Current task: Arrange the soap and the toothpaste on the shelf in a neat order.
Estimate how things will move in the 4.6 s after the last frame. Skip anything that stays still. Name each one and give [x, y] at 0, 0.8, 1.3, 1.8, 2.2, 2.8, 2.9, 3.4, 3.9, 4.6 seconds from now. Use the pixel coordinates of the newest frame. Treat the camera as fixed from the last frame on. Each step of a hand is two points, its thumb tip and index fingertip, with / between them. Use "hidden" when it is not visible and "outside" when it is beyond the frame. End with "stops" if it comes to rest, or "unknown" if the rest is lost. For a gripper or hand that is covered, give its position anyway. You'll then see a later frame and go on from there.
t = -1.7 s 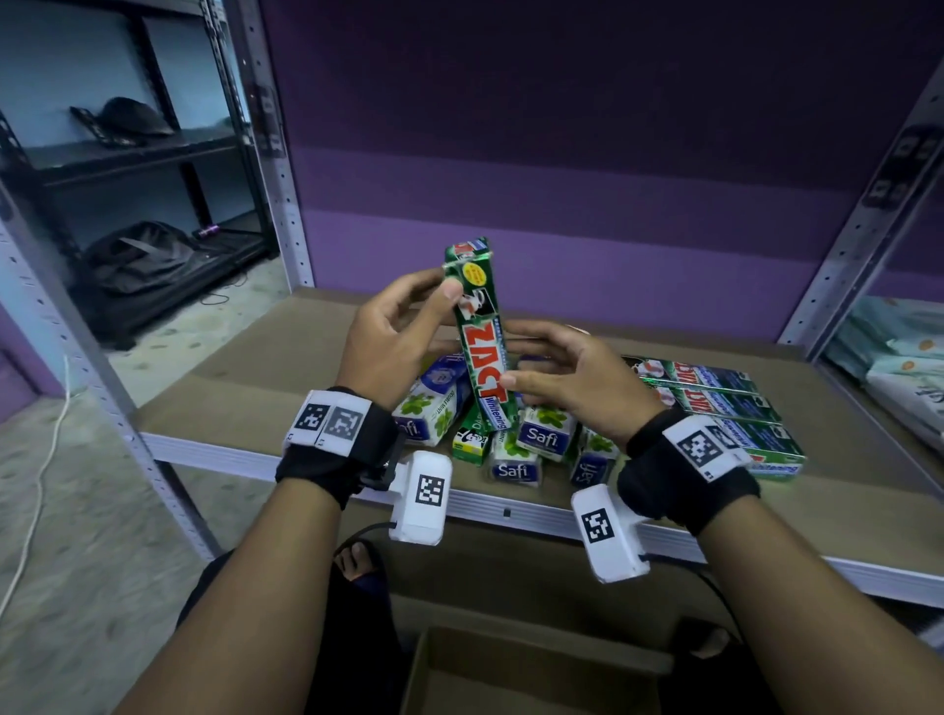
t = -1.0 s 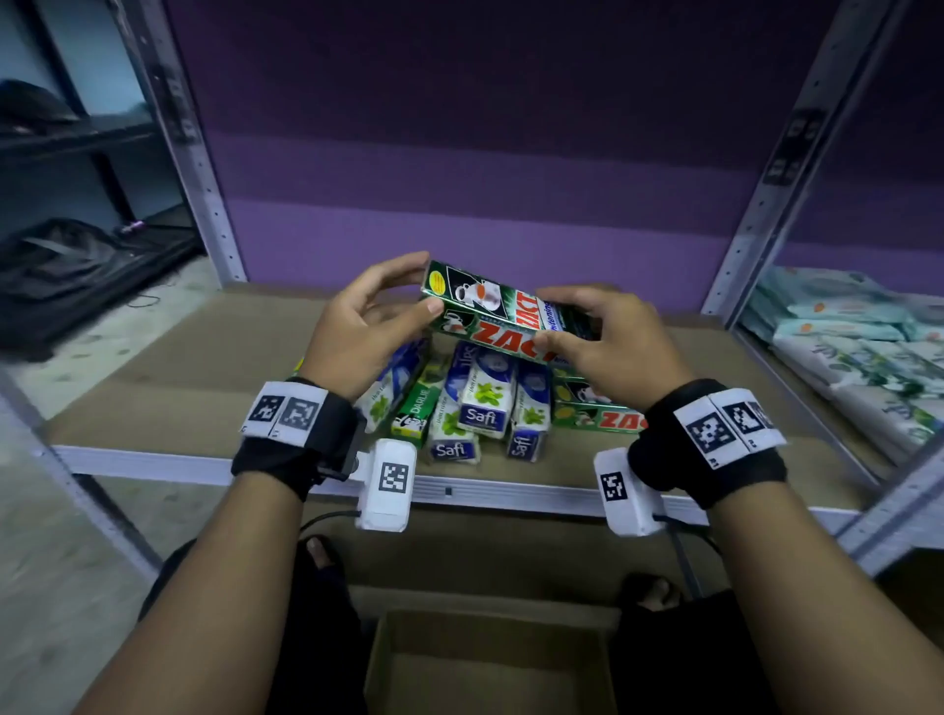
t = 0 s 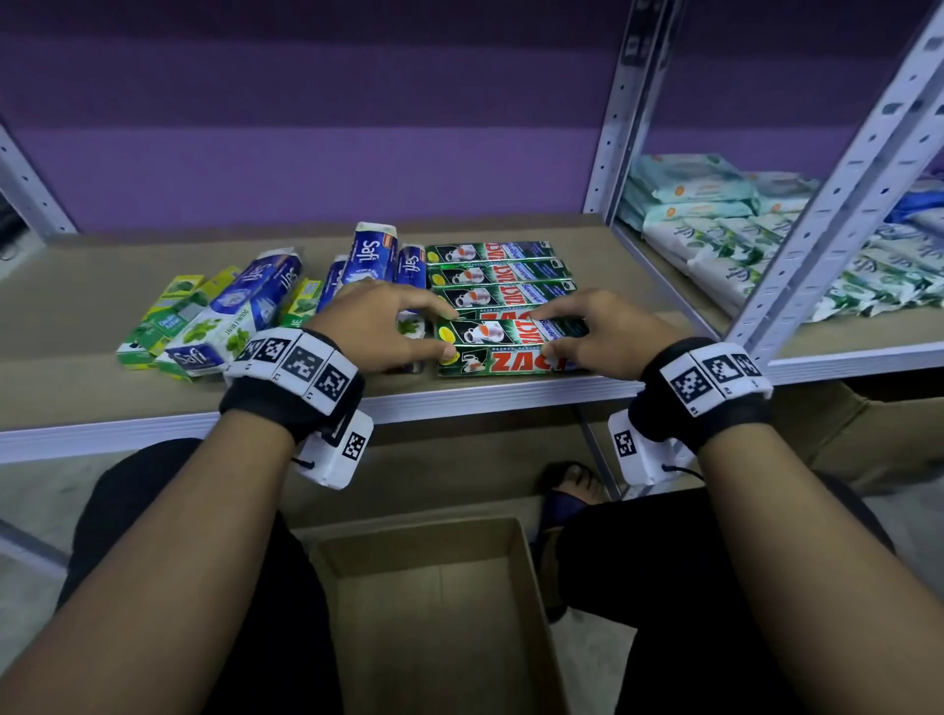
green Zact toothpaste box: [490, 252] [490, 252] [483, 252] [480, 253] [485, 261] [488, 267] [489, 267] [470, 263] hidden hidden
blue and white Safi toothpaste box: [370, 258] [370, 258] [370, 258] [370, 258] [370, 258] [370, 258] [370, 258] [370, 258] [331, 293] [339, 297]
left hand: [454, 347]/[457, 313] [459, 349]/[460, 329] [460, 345]/[458, 327] [462, 346]/[460, 327] [464, 347]/[460, 331] [462, 348]/[460, 333] [463, 348]/[460, 335] [353, 272]/[361, 266] [242, 280]/[231, 259] [259, 305]/[233, 278]
right hand: [540, 349]/[529, 320] [520, 297]/[511, 291] [490, 247]/[500, 232] [498, 257]/[491, 234] [504, 269]/[491, 247] [516, 281]/[494, 273] [516, 283]/[491, 269] [476, 257]/[458, 253] [347, 256]/[354, 234] [333, 279]/[345, 270]

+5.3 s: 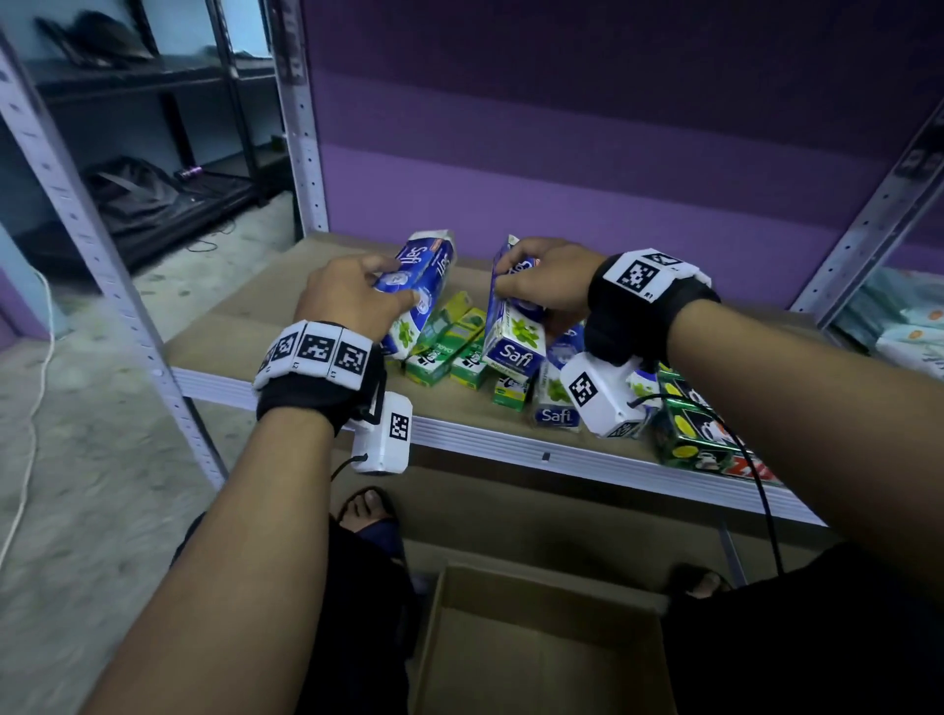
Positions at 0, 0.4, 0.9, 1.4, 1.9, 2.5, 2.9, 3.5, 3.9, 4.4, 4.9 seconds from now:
blue and white Safi toothpaste box: [415, 288] [338, 314] [329, 321] [339, 294] [335, 339] stops
blue and white Safi toothpaste box: [515, 317] [424, 316] [384, 312] [370, 318] [375, 314] [382, 311] stops
small green Darlie toothpaste box: [513, 386] [513, 386] [513, 386] [513, 386] [513, 386] [513, 386] [513, 386] [599, 383] [594, 390] [581, 392] [585, 363]
small green Darlie toothpaste box: [474, 361] [474, 361] [474, 361] [474, 361] [474, 361] [510, 346] [535, 336] [533, 341] [531, 341] [523, 328] [503, 315]
left hand: [417, 291]/[397, 263] [343, 318]/[328, 292] [341, 314]/[332, 306] [338, 300]/[341, 302] [447, 289]/[443, 286] [538, 342]/[545, 346] [542, 360]/[541, 341] [532, 368]/[522, 354] [524, 365]/[518, 354] [521, 342]/[513, 327] [503, 319]/[499, 306]
right hand: [495, 288]/[497, 278] [412, 284]/[416, 276] [375, 291]/[387, 298] [393, 290]/[398, 284] [518, 278]/[519, 281] [640, 324]/[638, 329] [607, 354]/[603, 347] [600, 373]/[606, 358] [564, 366]/[588, 354] [540, 368]/[580, 361] [568, 344]/[575, 322]

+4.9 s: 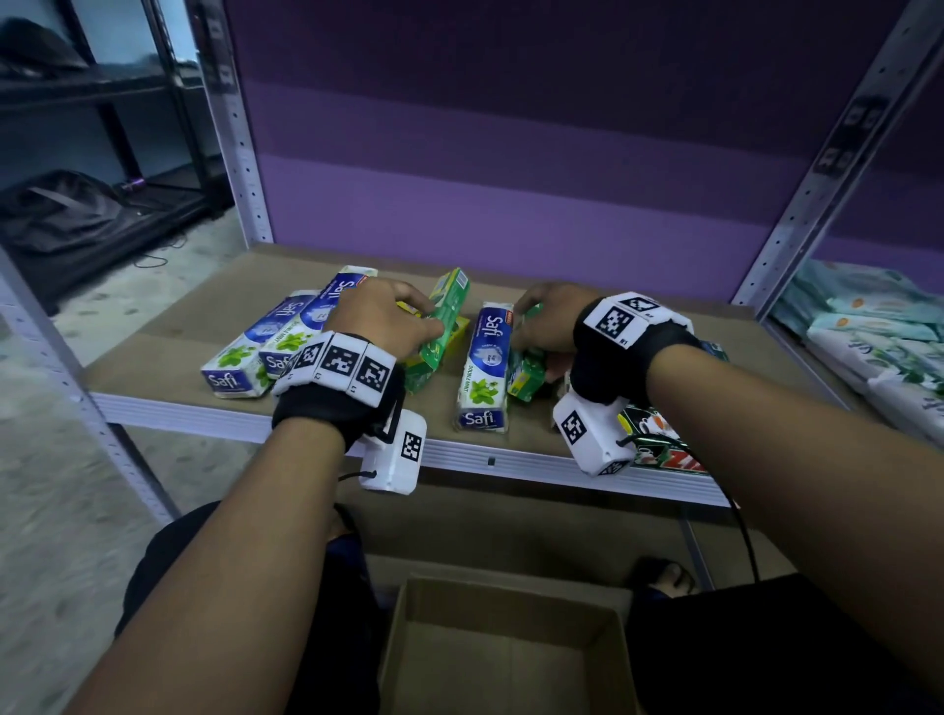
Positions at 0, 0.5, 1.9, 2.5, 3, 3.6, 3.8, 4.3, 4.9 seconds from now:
small green Darlie toothpaste box: [528, 366] [437, 318] [346, 310] stops
small green Darlie toothpaste box: [440, 321] [357, 275] [292, 296] [259, 317] stops
small green Darlie toothpaste box: [399, 354] [399, 354] [399, 354] [399, 354] [416, 358] [441, 378] [441, 378] [442, 380] [436, 386]
small green Darlie toothpaste box: hidden [381, 359] [381, 359] [381, 359] [381, 359] [407, 350] [409, 349] [414, 332] [363, 271]
left hand: [440, 325]/[436, 312] [358, 280]/[348, 271] [311, 295]/[310, 284] [406, 350]/[417, 333] [387, 373]/[403, 342] [403, 385]/[398, 349] [404, 382]/[393, 342] [407, 350]/[401, 333] [357, 295]/[348, 278]
right hand: [509, 348]/[517, 325] [433, 305]/[436, 285] [388, 304]/[390, 300] [491, 313]/[484, 315] [442, 355]/[432, 336] [466, 360]/[449, 367] [466, 361]/[453, 358] [459, 362]/[451, 342] [449, 375]/[420, 367]

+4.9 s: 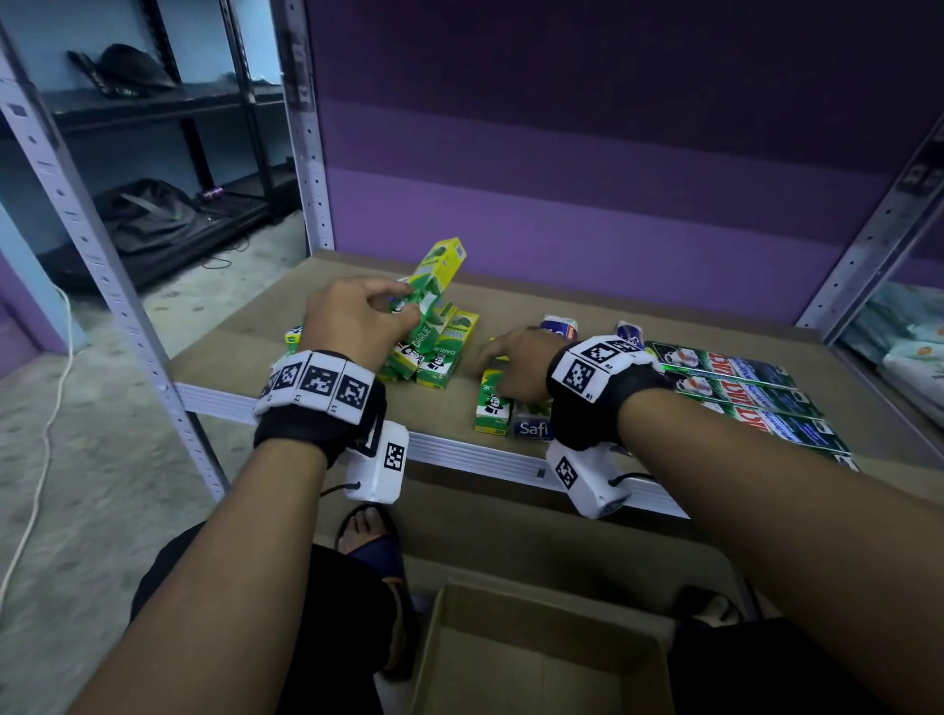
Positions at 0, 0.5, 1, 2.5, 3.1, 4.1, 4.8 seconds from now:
blue and white Safi toothpaste box: [541, 391] [541, 391] [541, 391] [541, 391] [541, 391] [579, 377] [581, 397]
blue and white Safi toothpaste box: [630, 336] [630, 336] [630, 336] [630, 336] [630, 336] [644, 373] [659, 355]
small green Darlie toothpaste box: [494, 395] [493, 410] [478, 364] [413, 309] stops
small green Darlie toothpaste box: [428, 280] [391, 273] [367, 296] hidden [366, 311] stops
left hand: [420, 303]/[412, 287] [385, 292]/[374, 277] [360, 301]/[354, 301] [401, 289]/[401, 291] [522, 327]/[526, 327] [534, 395]/[525, 365] [513, 371]/[528, 350]
right hand: [502, 385]/[473, 375] [476, 375]/[484, 370] [455, 336]/[463, 331] [456, 287]/[454, 296] [606, 360]/[598, 358] [597, 403]/[600, 360] [639, 343]/[627, 331]

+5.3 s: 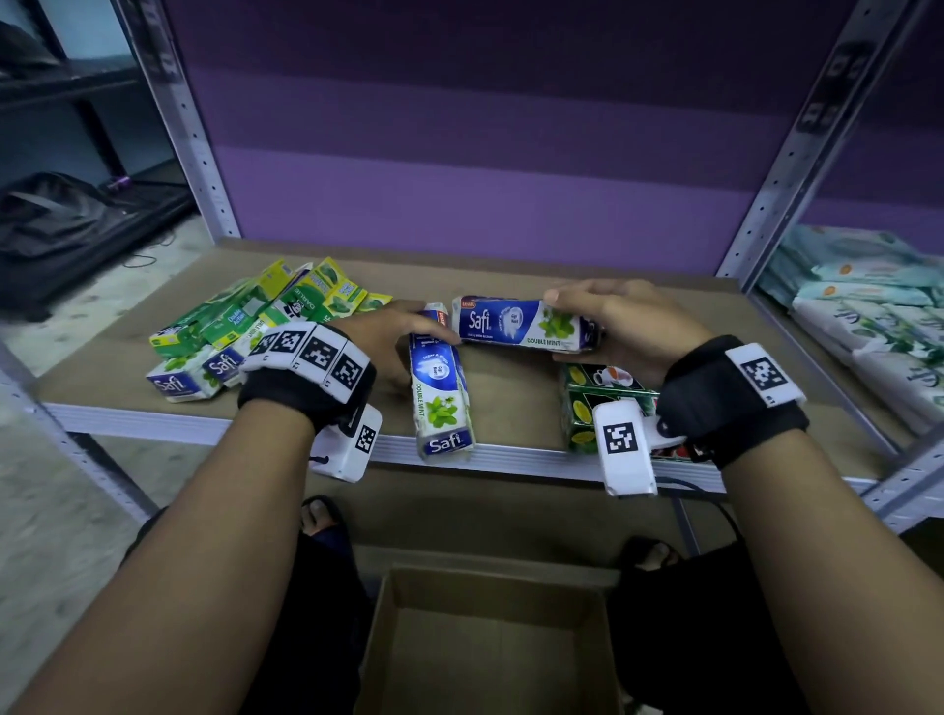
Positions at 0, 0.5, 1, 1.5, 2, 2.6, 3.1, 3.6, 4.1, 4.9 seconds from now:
blue and white Safi toothpaste box: [438, 383] [461, 388] [467, 389] [463, 391] [462, 386] [452, 378] [458, 358] [474, 334] [480, 324] [480, 322]
blue and white Safi toothpaste box: [524, 324] [530, 306] [527, 318] [477, 342] [471, 352] [444, 342] [445, 325] [466, 305] [470, 293] [471, 290]
left hand: [406, 384]/[457, 340] [440, 409]/[445, 351] [428, 395]/[440, 351] [408, 396]/[418, 353] [417, 392]/[427, 337] [420, 387]/[425, 337] [422, 363]/[420, 323] [432, 339]/[426, 306] [441, 331]/[432, 299] [451, 315]/[447, 292]
right hand: [543, 296]/[542, 304] [583, 269]/[570, 278] [557, 327]/[562, 302] [531, 360]/[517, 331] [537, 364]/[500, 340] [477, 408]/[471, 342] [481, 383]/[476, 328] [503, 353]/[482, 306] [517, 337]/[492, 292] [522, 336]/[500, 293]

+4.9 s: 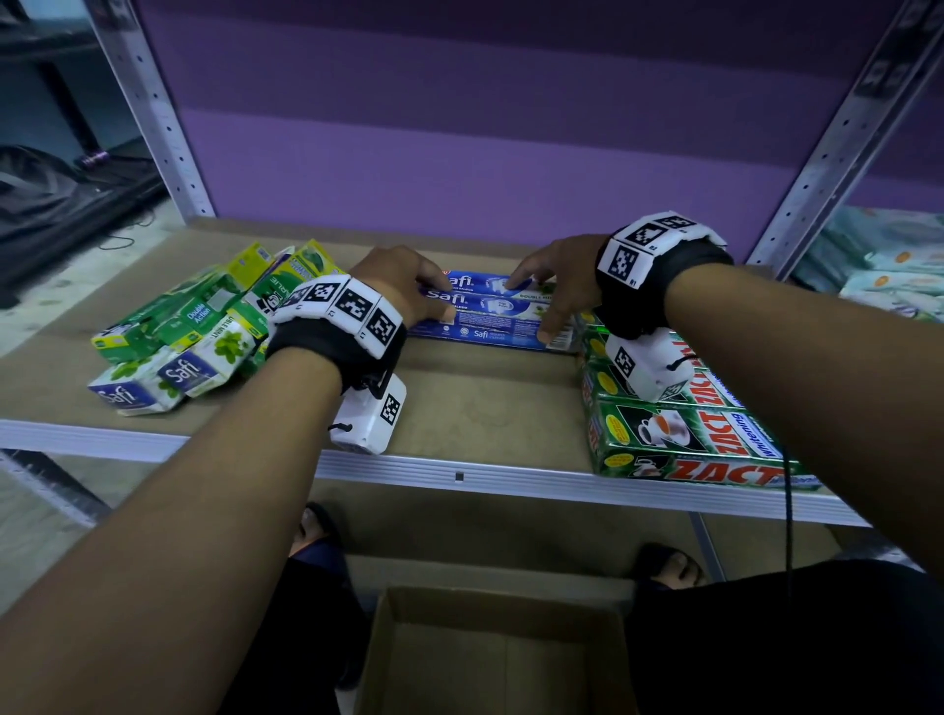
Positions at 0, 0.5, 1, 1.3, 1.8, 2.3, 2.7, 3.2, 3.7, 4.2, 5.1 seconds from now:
blue and white Safi toothpaste box: [493, 320] [492, 320] [418, 325] [418, 325] hidden hidden hidden hidden hidden hidden hidden
small green Darlie toothpaste box: [155, 317] [155, 317] [159, 309] [162, 304] [166, 296] [130, 313] [138, 314] hidden hidden hidden hidden
small green Darlie toothpaste box: [283, 282] [283, 282] [283, 282] [283, 282] [267, 312] [284, 318] [283, 316] [286, 309] [296, 279] [323, 289] [303, 352]
small green Darlie toothpaste box: [214, 298] [214, 298] [214, 298] [214, 298] [214, 298] [214, 298] [214, 298] [214, 299] [206, 282] [145, 300] [137, 296]
left hand: [456, 310]/[451, 282] [450, 304]/[443, 285] [312, 247]/[318, 245] [206, 255]/[218, 256] [165, 302]/[158, 299] [118, 311]/[110, 307] [134, 341]/[117, 333] [189, 275]/[179, 292] [202, 285]/[181, 288] [139, 314]/[108, 294] [131, 313]/[111, 302]
right hand: [539, 334]/[512, 283] [532, 335]/[517, 284] [435, 296]/[429, 277] [331, 278]/[328, 261] [246, 275]/[256, 283] [273, 296]/[256, 278] [251, 304]/[260, 288] [275, 287]/[253, 292] [282, 289]/[278, 274] [330, 303]/[321, 286] [257, 307]/[269, 297]

